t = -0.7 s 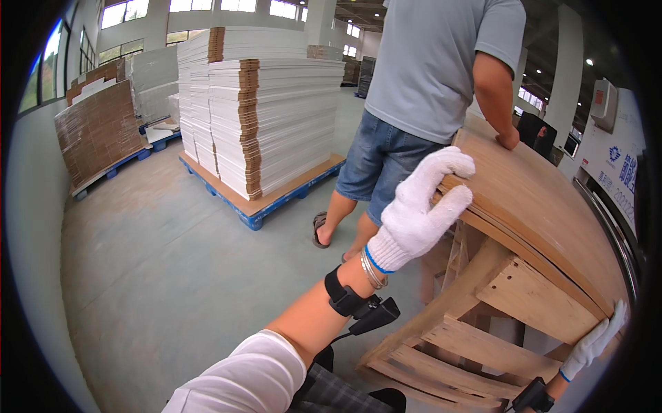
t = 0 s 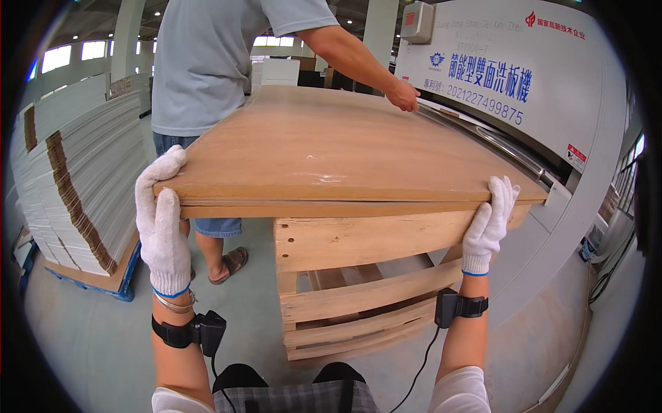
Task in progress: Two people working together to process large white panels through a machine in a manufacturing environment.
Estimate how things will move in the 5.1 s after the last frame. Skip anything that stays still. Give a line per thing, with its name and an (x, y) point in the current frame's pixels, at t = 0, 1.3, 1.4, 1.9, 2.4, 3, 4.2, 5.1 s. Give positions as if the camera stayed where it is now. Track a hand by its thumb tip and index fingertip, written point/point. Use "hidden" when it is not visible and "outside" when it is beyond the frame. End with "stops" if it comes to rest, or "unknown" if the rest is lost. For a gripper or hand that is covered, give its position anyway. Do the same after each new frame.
left hand: (166, 192)/(172, 159) (153, 189)/(163, 158) (152, 188)/(163, 157) (151, 188)/(164, 156) (150, 188)/(164, 160) (123, 213)/(140, 179) (100, 402)/(107, 393) unknown

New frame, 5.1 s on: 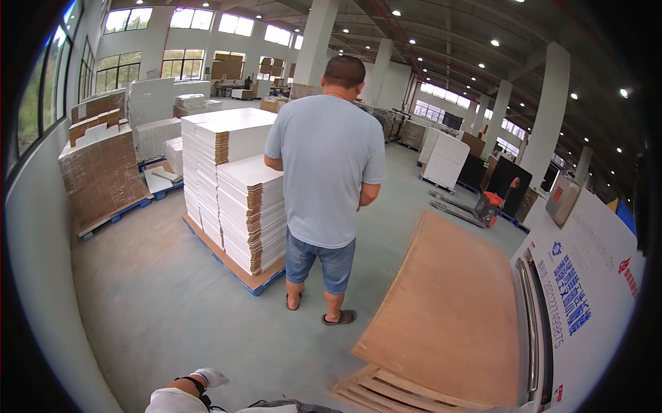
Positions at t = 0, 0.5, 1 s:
left hand: (228, 381)/(224, 383) (212, 383)/(209, 383) (211, 384)/(209, 381)
right hand: outside (397, 412)/(391, 412) outside

